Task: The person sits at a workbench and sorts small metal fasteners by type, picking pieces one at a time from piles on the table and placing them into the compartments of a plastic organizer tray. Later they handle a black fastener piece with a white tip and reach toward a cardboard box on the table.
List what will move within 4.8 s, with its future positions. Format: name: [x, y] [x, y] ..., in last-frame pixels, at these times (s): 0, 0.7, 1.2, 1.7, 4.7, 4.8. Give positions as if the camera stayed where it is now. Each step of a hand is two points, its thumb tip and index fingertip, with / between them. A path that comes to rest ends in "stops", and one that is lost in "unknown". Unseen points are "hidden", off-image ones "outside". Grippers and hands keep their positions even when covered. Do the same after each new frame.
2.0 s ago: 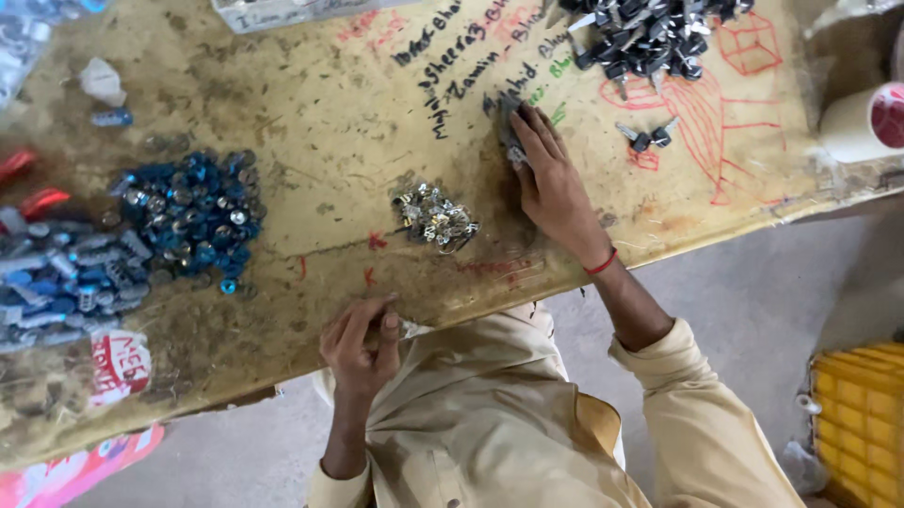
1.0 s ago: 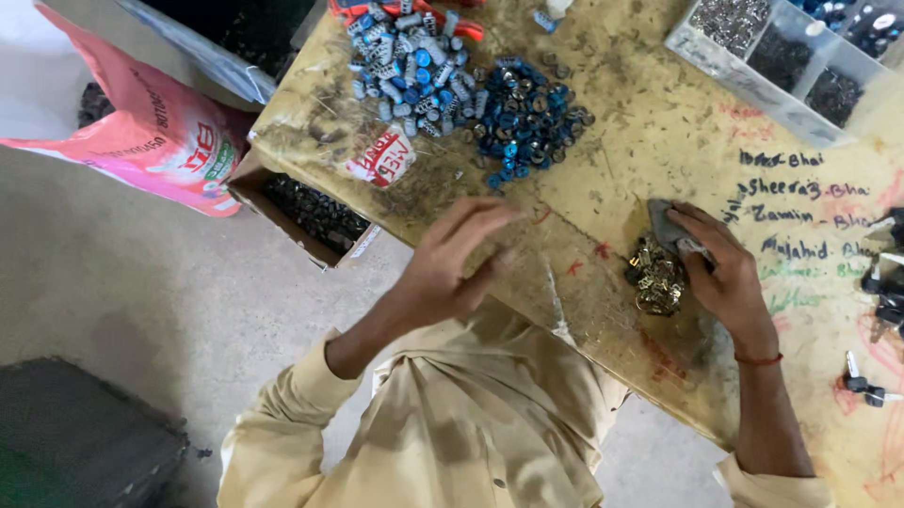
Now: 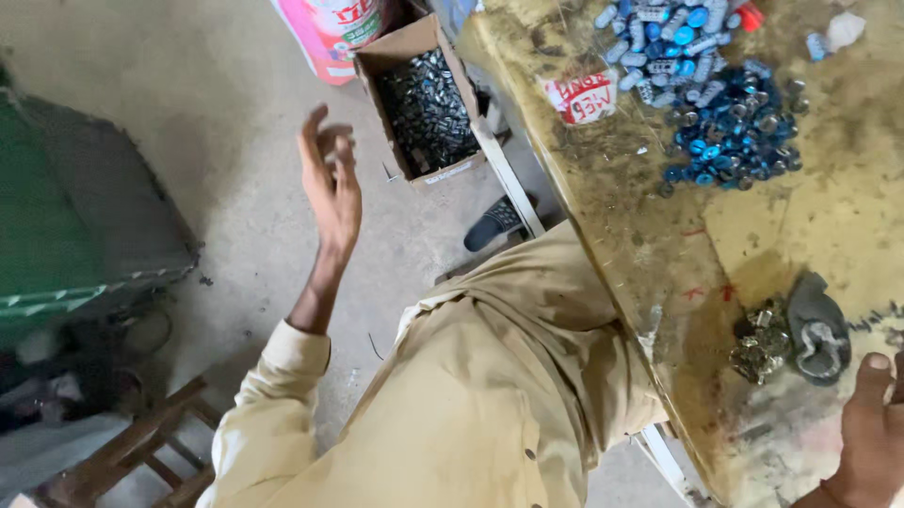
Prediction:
left hand: [344, 136]/[323, 108] [632, 262]/[653, 223] unknown
right hand: [872, 358]/outside [767, 479]/[797, 491] [718, 476]/[761, 486] [730, 477]/[762, 484] unknown

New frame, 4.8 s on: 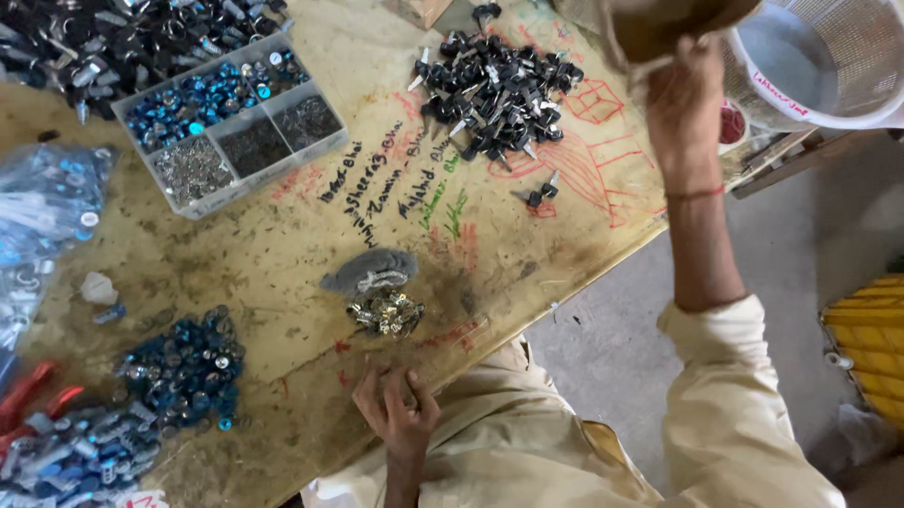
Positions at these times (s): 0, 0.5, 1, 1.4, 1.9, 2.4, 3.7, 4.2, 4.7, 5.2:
small open cardboard box: [675, 25] [497, 385] [532, 418] [522, 307] [574, 211] stops
left hand: [408, 374]/[399, 370] [434, 429]/[399, 348] [486, 452]/[446, 356] [479, 371]/[413, 302] [502, 274]/[474, 247] [529, 329]/[525, 302] [533, 331]/[537, 313] [540, 333]/[543, 310] [550, 338]/[547, 303] [552, 333]/[551, 299]
right hand: [687, 47]/[674, 35] [554, 366]/[534, 330] [573, 382]/[547, 346] [719, 274]/[689, 261] [850, 275]/[828, 268] outside/[881, 217] [871, 205]/[827, 203] [793, 222]/[769, 219] [612, 307]/[615, 298] [737, 259]/[744, 249]

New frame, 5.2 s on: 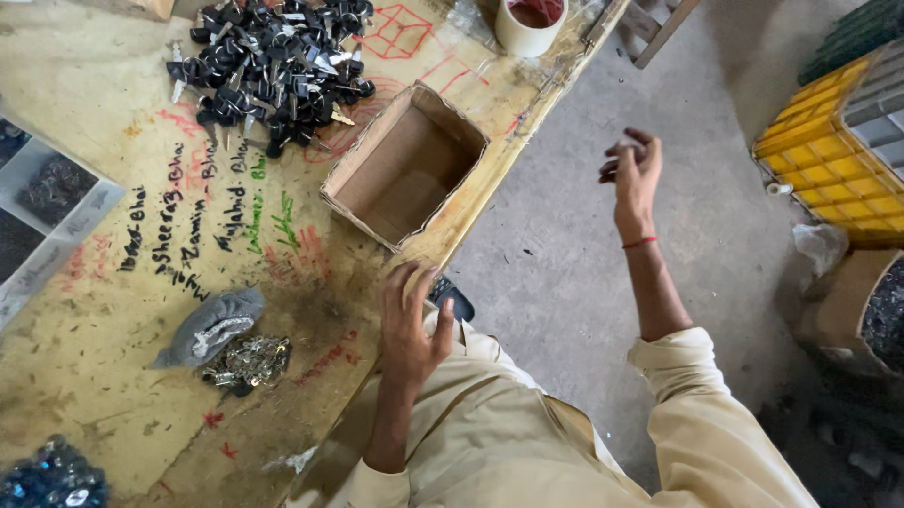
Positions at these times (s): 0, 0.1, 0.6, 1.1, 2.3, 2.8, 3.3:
right hand: [623, 142]/[628, 128] [586, 163]/[588, 149] [464, 282]/[458, 273] [480, 262]/[476, 253] [467, 272]/[464, 263] stops

